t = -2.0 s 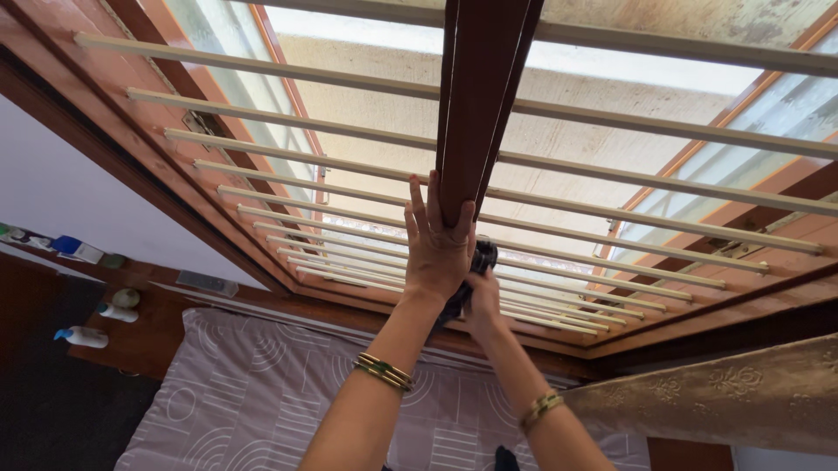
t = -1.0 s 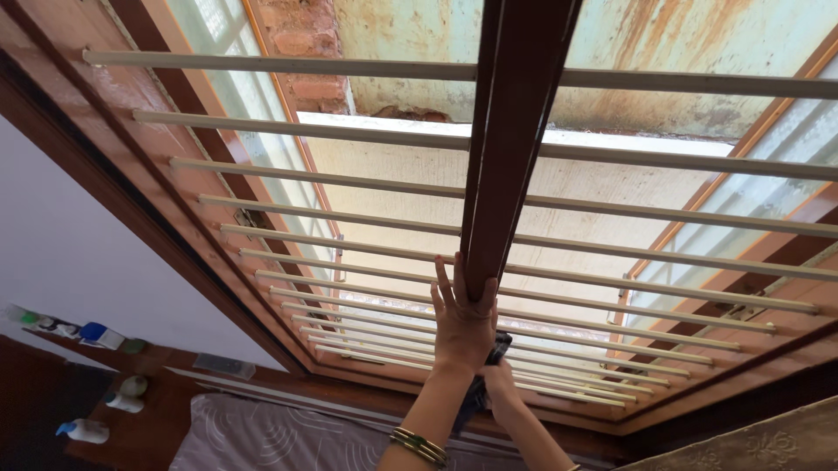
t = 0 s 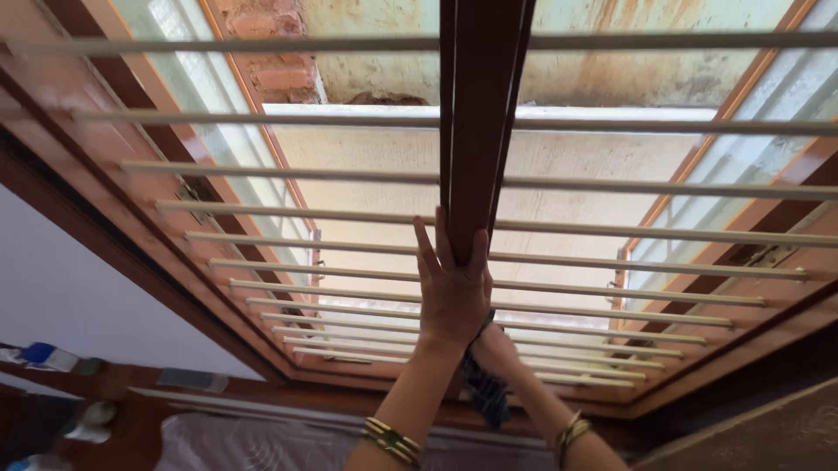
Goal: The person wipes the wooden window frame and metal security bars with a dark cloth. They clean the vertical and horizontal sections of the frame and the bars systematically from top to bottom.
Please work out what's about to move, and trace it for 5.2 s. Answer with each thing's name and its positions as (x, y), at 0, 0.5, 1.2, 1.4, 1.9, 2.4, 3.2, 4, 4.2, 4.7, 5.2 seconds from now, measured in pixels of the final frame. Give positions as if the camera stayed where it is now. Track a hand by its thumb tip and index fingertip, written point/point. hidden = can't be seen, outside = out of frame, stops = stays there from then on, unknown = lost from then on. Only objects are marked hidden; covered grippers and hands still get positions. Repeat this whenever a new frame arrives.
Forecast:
dark checked cloth: (483, 382) (495, 324) (539, 307) (490, 309) (484, 321) (477, 322) (474, 320) (487, 339) (466, 324) (471, 336) (468, 343)
left hand: (487, 263)/(480, 226) (478, 264)/(442, 228) (469, 272)/(431, 229) (473, 273)/(434, 231) (474, 266)/(439, 224) (463, 260)/(429, 223) (469, 264)/(433, 229) (468, 258)/(433, 223) stops
right hand: (470, 336)/(471, 326) (482, 293)/(489, 269) (530, 309)/(558, 279) (484, 310)/(488, 289) (484, 302)/(487, 277) (473, 302)/(479, 276) (475, 293)/(464, 281) (497, 320)/(497, 315) (466, 320)/(477, 297) (477, 311)/(481, 294) (480, 325)/(477, 310)

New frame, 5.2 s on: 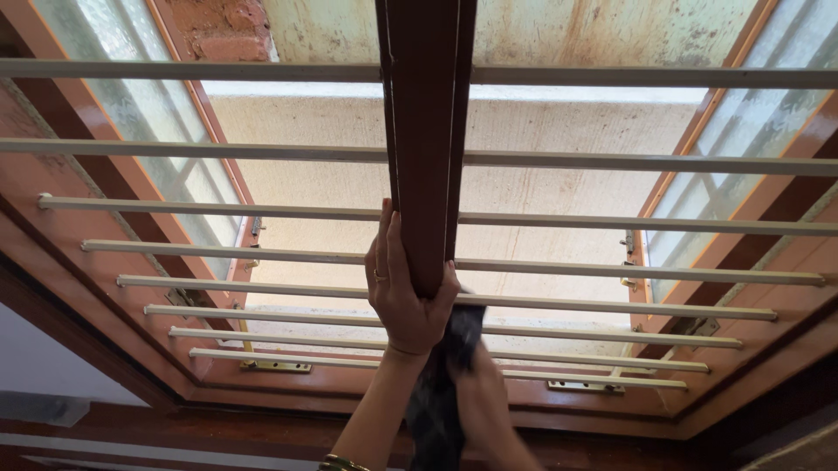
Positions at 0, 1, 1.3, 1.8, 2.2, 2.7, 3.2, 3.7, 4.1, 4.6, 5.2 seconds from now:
dark checked cloth: (444, 382) (448, 399) (442, 417) (441, 431) (445, 446) (433, 400) (438, 411) (443, 427) (472, 459) (438, 436) (474, 450)
left hand: (443, 264)/(393, 213) (435, 321)/(390, 282) (435, 322)/(392, 284) (437, 324)/(391, 284) (432, 331)/(385, 294) (425, 340)/(385, 308) (427, 344)/(386, 313) (431, 347)/(389, 316) (427, 349)/(387, 318) stops
right hand: (458, 359)/(454, 340) (463, 362)/(452, 354) (454, 387)/(445, 371) (452, 395)/(448, 381) (451, 422)/(452, 388) (435, 385)/(437, 363) (455, 378)/(440, 370) (451, 388)/(436, 370) (488, 424)/(502, 402) (451, 398)/(445, 389) (472, 461)/(448, 425)

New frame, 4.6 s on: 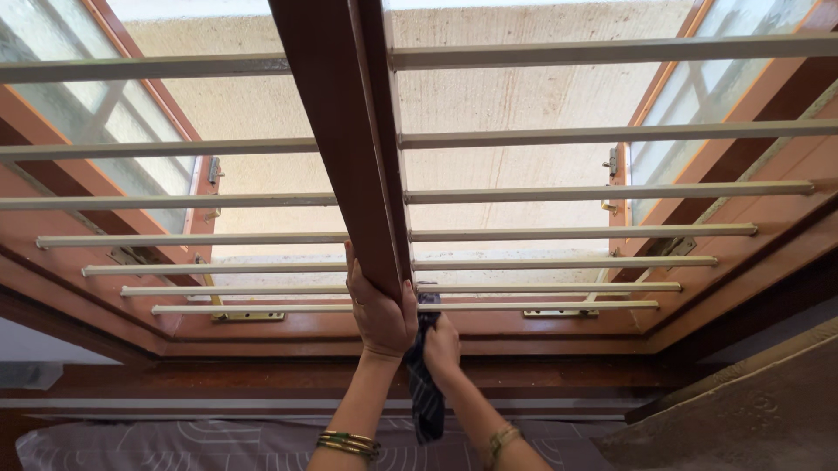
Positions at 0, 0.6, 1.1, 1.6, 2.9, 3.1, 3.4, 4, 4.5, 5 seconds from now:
dark checked cloth: (423, 364) (457, 373) (477, 356) (421, 366) (524, 392) (540, 394) (435, 345) (471, 338) (592, 359) (640, 382)
right hand: (434, 329)/(429, 321) (455, 383)/(431, 353) (500, 353)/(486, 323) (417, 383)/(426, 349) (531, 397)/(525, 352) (547, 370)/(550, 355) (428, 350)/(433, 317) (493, 367)/(463, 333) (579, 364)/(583, 328) (643, 366)/(640, 351)

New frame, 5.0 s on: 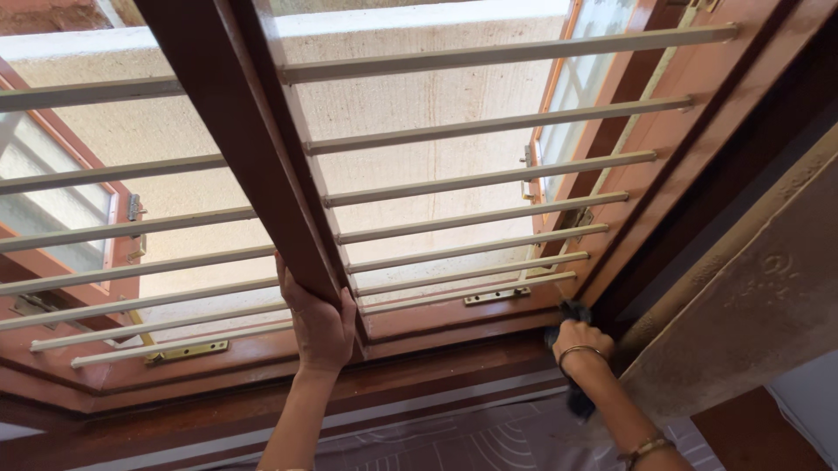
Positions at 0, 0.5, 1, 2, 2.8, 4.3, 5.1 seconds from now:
dark checked cloth: (571, 351) (532, 302) (543, 325) (448, 366) (456, 353) (461, 339) (519, 319)
left hand: (347, 291)/(287, 262) (405, 309)/(418, 276) (404, 283)/(408, 249) (398, 282)/(406, 248) (395, 287)/(408, 250) (392, 284)/(408, 249) (390, 291)/(405, 249)
right hand: (571, 335)/(568, 323) (547, 318)/(554, 286) (552, 333)/(543, 294) (458, 364)/(435, 325) (443, 327)/(437, 309) (469, 331)/(463, 289) (522, 312)/(526, 284)

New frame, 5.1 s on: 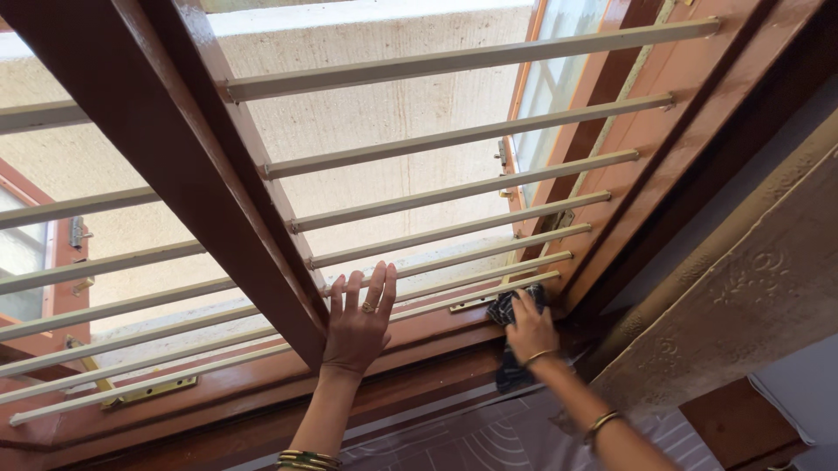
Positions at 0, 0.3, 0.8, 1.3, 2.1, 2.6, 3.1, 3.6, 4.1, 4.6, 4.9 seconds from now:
dark checked cloth: (513, 330) (501, 345) (487, 338) (514, 357) (428, 372) (461, 373) (520, 355) (555, 306) (590, 273) hidden hidden
left hand: (374, 312)/(388, 265) (374, 313)/(389, 266) (374, 315)/(388, 270) (371, 316)/(388, 270) (370, 310)/(386, 267) (372, 308)/(388, 264) (373, 307)/(387, 264) (372, 304)/(387, 261) (399, 290)/(411, 236) unknown
right hand: (516, 321)/(518, 291) (509, 324)/(515, 299) (499, 317)/(504, 293) (515, 345)/(499, 311) (460, 370)/(442, 345) (453, 364)/(440, 339) (539, 326)/(535, 310) (579, 291)/(567, 267) (624, 264)/(601, 235) unknown

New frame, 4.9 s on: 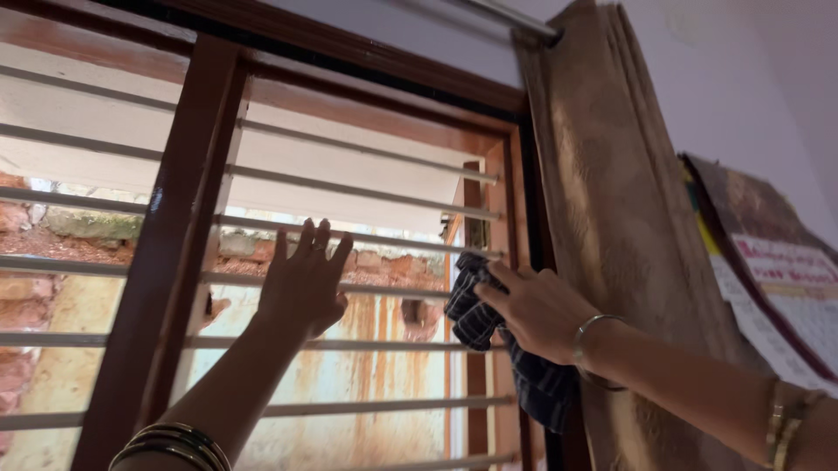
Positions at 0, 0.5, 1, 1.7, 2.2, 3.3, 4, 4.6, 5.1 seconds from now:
dark checked cloth: (508, 334) (599, 193) (587, 207) (522, 147) (536, 171) (510, 232) (493, 205) (494, 151) (477, 166)
left hand: (341, 294)/(347, 229) (364, 274)/(326, 221) (416, 184)/(401, 132) (422, 181)/(409, 171) (413, 175)/(414, 147) (416, 178)/(415, 160) (413, 175)/(412, 163) stops
right hand: (513, 313)/(479, 281) (587, 138)/(596, 157) (562, 161)/(572, 159) (509, 107)/(501, 88) (512, 132)/(503, 130) (499, 213)/(493, 204) (443, 179)/(468, 148) (458, 175)/(482, 138) (455, 160)/(475, 141)

